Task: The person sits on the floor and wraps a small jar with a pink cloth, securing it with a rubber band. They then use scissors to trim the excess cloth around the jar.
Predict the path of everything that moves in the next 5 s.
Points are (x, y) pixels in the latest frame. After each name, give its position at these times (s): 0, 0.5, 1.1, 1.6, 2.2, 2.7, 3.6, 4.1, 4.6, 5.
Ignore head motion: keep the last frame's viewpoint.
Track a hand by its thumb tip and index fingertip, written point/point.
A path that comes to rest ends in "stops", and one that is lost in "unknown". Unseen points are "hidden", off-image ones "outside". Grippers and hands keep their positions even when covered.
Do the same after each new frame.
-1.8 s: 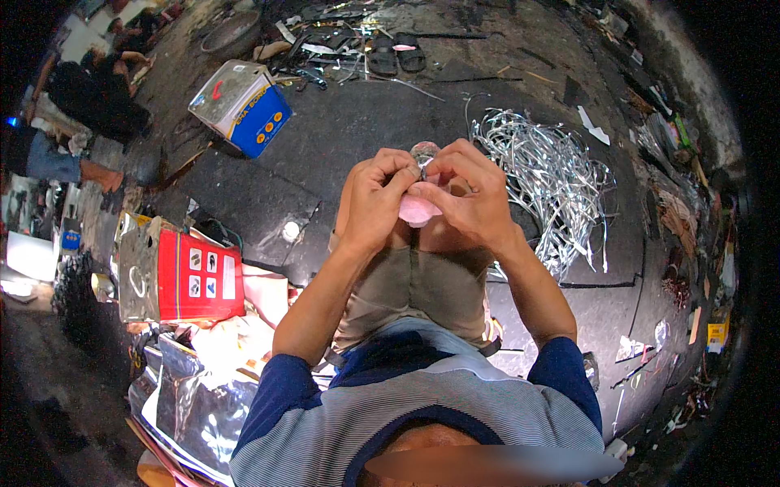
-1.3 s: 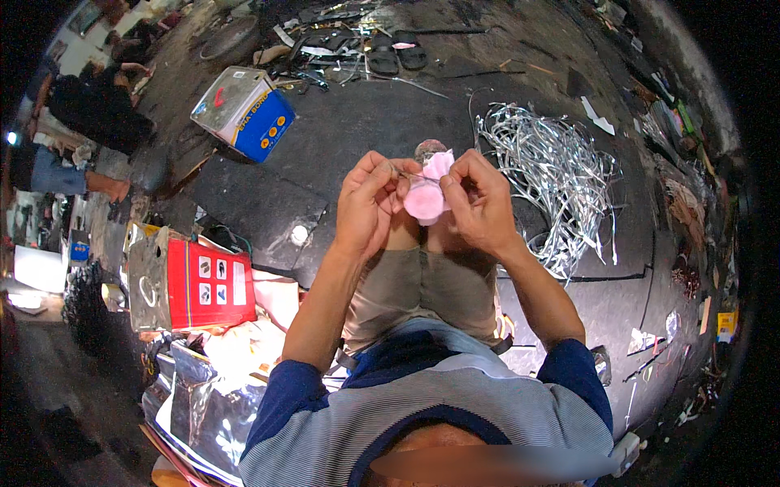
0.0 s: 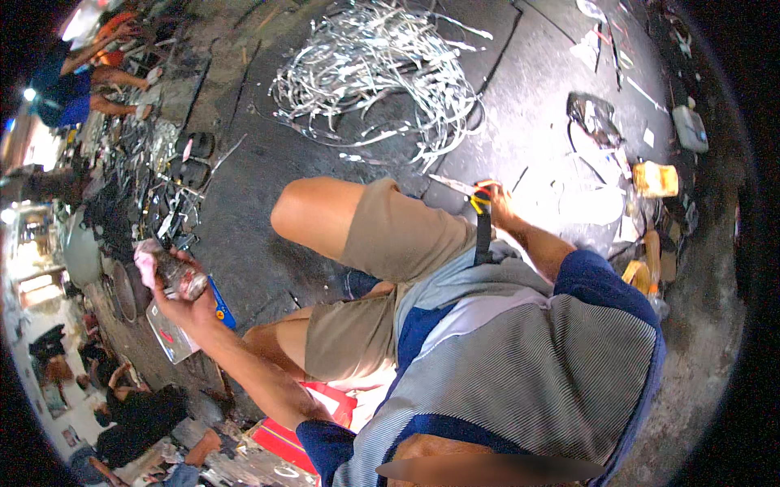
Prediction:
small glass jar with pink cloth cover: (172, 272) (198, 244) (195, 260) (204, 278) (210, 282) (210, 282) (203, 287) (215, 279) (224, 273) (213, 281)
scissors with orange and yellow handles: (470, 192) (482, 191) (266, 238) (259, 263) (247, 263) (249, 251) (279, 258) (252, 225) (263, 221) (263, 218)
left hand: (152, 277)/(158, 255) (187, 241)/(190, 225) (169, 271)/(182, 243) (184, 284)/(188, 264) (186, 290)/(194, 255) (182, 292)/(191, 250) (177, 299)/(192, 267) (189, 287)/(207, 253) (201, 275)/(216, 246) (223, 288)/(206, 264)
right hand: (485, 209)/(479, 187) (487, 195)/(485, 184) (304, 191)/(319, 260) (259, 213)/(313, 271) (258, 238)/(310, 266) (258, 199)/(315, 252) (310, 297)/(305, 251) (287, 276)/(252, 198) (294, 267)/(272, 203) (297, 224)/(317, 236)

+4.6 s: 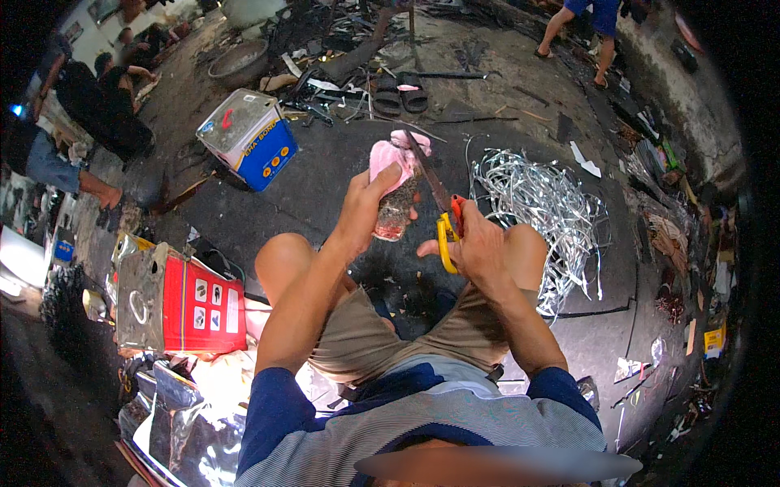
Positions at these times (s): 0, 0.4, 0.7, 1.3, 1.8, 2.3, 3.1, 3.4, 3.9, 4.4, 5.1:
small glass jar with pink cloth cover: (396, 190) (382, 179) (381, 182) (387, 195) (390, 189) (373, 185) (400, 203) (408, 198) (394, 194) stops
scissors with orange and yellow handles: (445, 209) (478, 220) (462, 263) (452, 254) (468, 232) (451, 278) (453, 246) (450, 242) (448, 247) (447, 252) (435, 253)
left hand: (398, 169)/(411, 172) (383, 194)/(393, 166) (372, 169)/(390, 168) (359, 153)/(403, 172) (371, 157)/(403, 178) (354, 165)/(379, 165) (400, 185)/(410, 179) (404, 194)/(410, 191) (393, 179)/(398, 174) (373, 185)/(386, 171) (393, 190)/(404, 195)
right hand: (417, 252)/(458, 210) (512, 258)/(462, 265) (524, 288)/(456, 305) (524, 263)/(463, 299) (523, 242)/(473, 292) (510, 280)/(458, 307) (525, 261)/(443, 293) (525, 250)/(435, 292) (517, 256)/(429, 294) (495, 288)/(447, 295) (468, 292)/(435, 294)

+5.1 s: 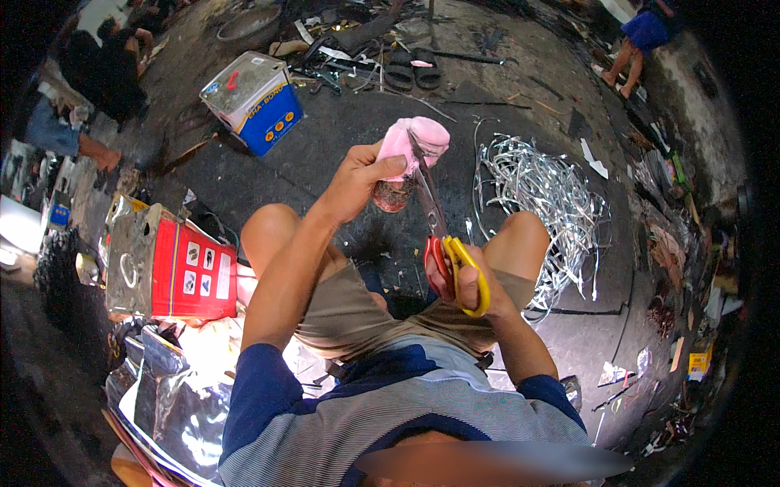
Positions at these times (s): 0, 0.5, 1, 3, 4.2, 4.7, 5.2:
small glass jar with pink cloth cover: (403, 168) (402, 174) (404, 181) (448, 196) (392, 155) (398, 173) (409, 178)
scissors with orange and yellow handles: (439, 231) (446, 232) (445, 228) (489, 194) (474, 216) (455, 247) (452, 234)
triangular pink cloth scrap: hidden hidden hidden (340, 118) (346, 234) stops
left hand: (401, 162)/(412, 168) (404, 166)/(414, 171) (415, 178)/(419, 184) (373, 134)/(364, 117) (386, 143)/(402, 137) (398, 156)/(415, 150) (413, 173)/(425, 163)
right hand: (471, 276)/(434, 274) (498, 268)/(427, 270) (498, 266)/(428, 262) (428, 225)/(449, 197) (499, 251)/(460, 251) (512, 273)/(442, 278) (499, 268)/(440, 270)

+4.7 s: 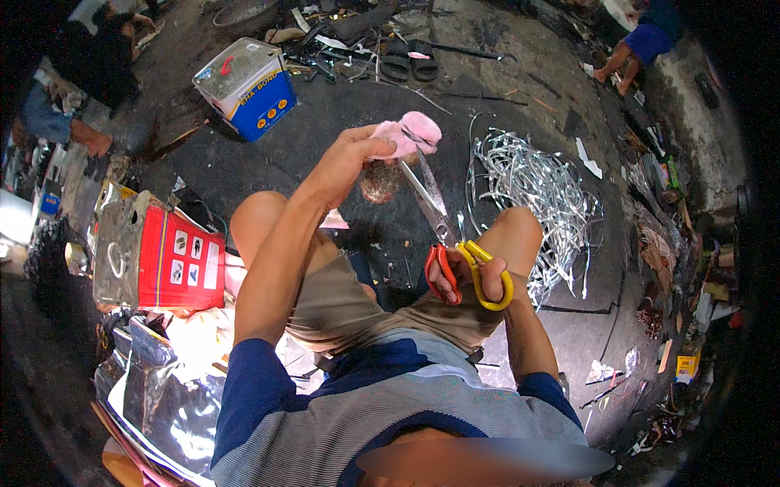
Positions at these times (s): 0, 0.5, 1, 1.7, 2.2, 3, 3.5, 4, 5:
small glass jar with pink cloth cover: (392, 163) (403, 168) (403, 160) (409, 171) (418, 173) (401, 168) (405, 184) (401, 181) (348, 133)
scissors with orange and yellow handles: (448, 240) (446, 227) (448, 220) (450, 223) (448, 216) (504, 195) (479, 233) (475, 229) (527, 213)
left hand: (393, 145)/(411, 141) (408, 163)/(421, 154) (404, 152)/(410, 163) (414, 183)/(421, 175) (414, 201)/(423, 190) (375, 140)/(394, 151) (379, 143)/(393, 153) (376, 144)/(388, 163) (312, 109)/(358, 91)
right hand: (506, 268)/(434, 272) (494, 263)/(432, 263) (506, 262)/(428, 260) (508, 263)/(441, 266) (507, 249)/(435, 257) (555, 247)/(484, 241) (563, 247)/(474, 277) (553, 242)/(468, 276) (512, 250)/(518, 210)

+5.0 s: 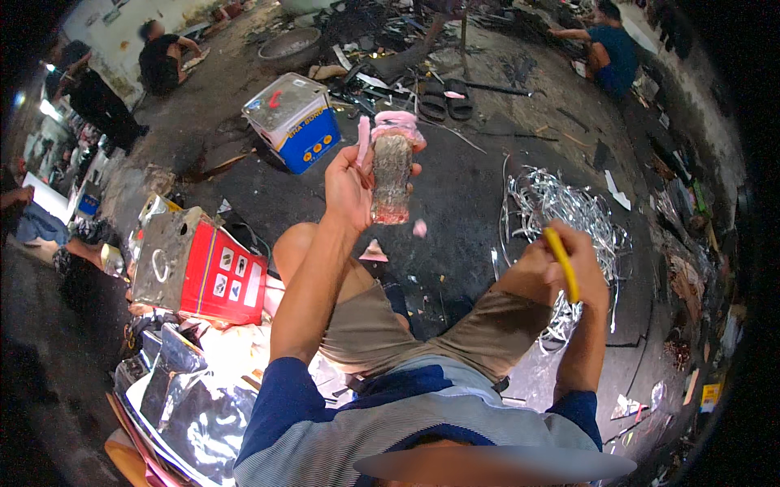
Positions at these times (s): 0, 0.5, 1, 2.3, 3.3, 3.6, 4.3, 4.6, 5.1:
small glass jar with pink cloth cover: (392, 170) (372, 157) (384, 96) (433, 203) (546, 305) (511, 254) (494, 228) (498, 195) (499, 201)
scissors with orange and yellow handles: (552, 243) (598, 282) (521, 390) hidden hidden hidden hidden hidden hidden
small white cup: hidden hidden (326, 251) (326, 251) (338, 235) (413, 204) (458, 207) stops
left hand: (360, 147)/(400, 132) (346, 114)/(378, 115) (380, 68)/(395, 83) (478, 213)/(445, 172) (345, 246)/(334, 227) (423, 215)/(402, 200) (376, 262)/(376, 254) (378, 230)/(378, 224) (397, 203)/(383, 174)
right hand: (537, 277)/(545, 242) (587, 274)/(593, 280) (529, 366)/(528, 382) (545, 209)/(541, 179) (542, 311)/(552, 307) (502, 268)/(514, 259) (484, 234)/(497, 228) (487, 203)/(500, 198) (484, 212)/(504, 204)

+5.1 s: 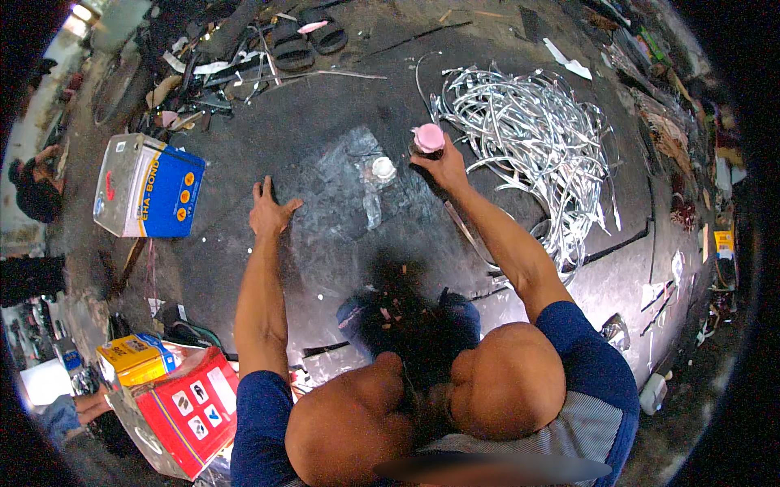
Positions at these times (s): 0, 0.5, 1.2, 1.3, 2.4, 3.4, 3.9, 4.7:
triangular pink cloth scrap: hidden hidden (362, 214) (362, 213) (378, 181) (376, 188) (369, 144) (385, 163)
left hand: (301, 203)/(267, 178) (280, 255)/(262, 236) (355, 227)/(355, 218) (354, 225)/(352, 221) (328, 270)/(298, 253) stops
right hand: (412, 159)/(433, 133) (417, 237)/(420, 229) (368, 227)/(366, 222) (372, 222)/(370, 220) (382, 187)/(380, 181) (381, 189)/(374, 187) (377, 143)/(373, 139) (398, 164)/(391, 163)

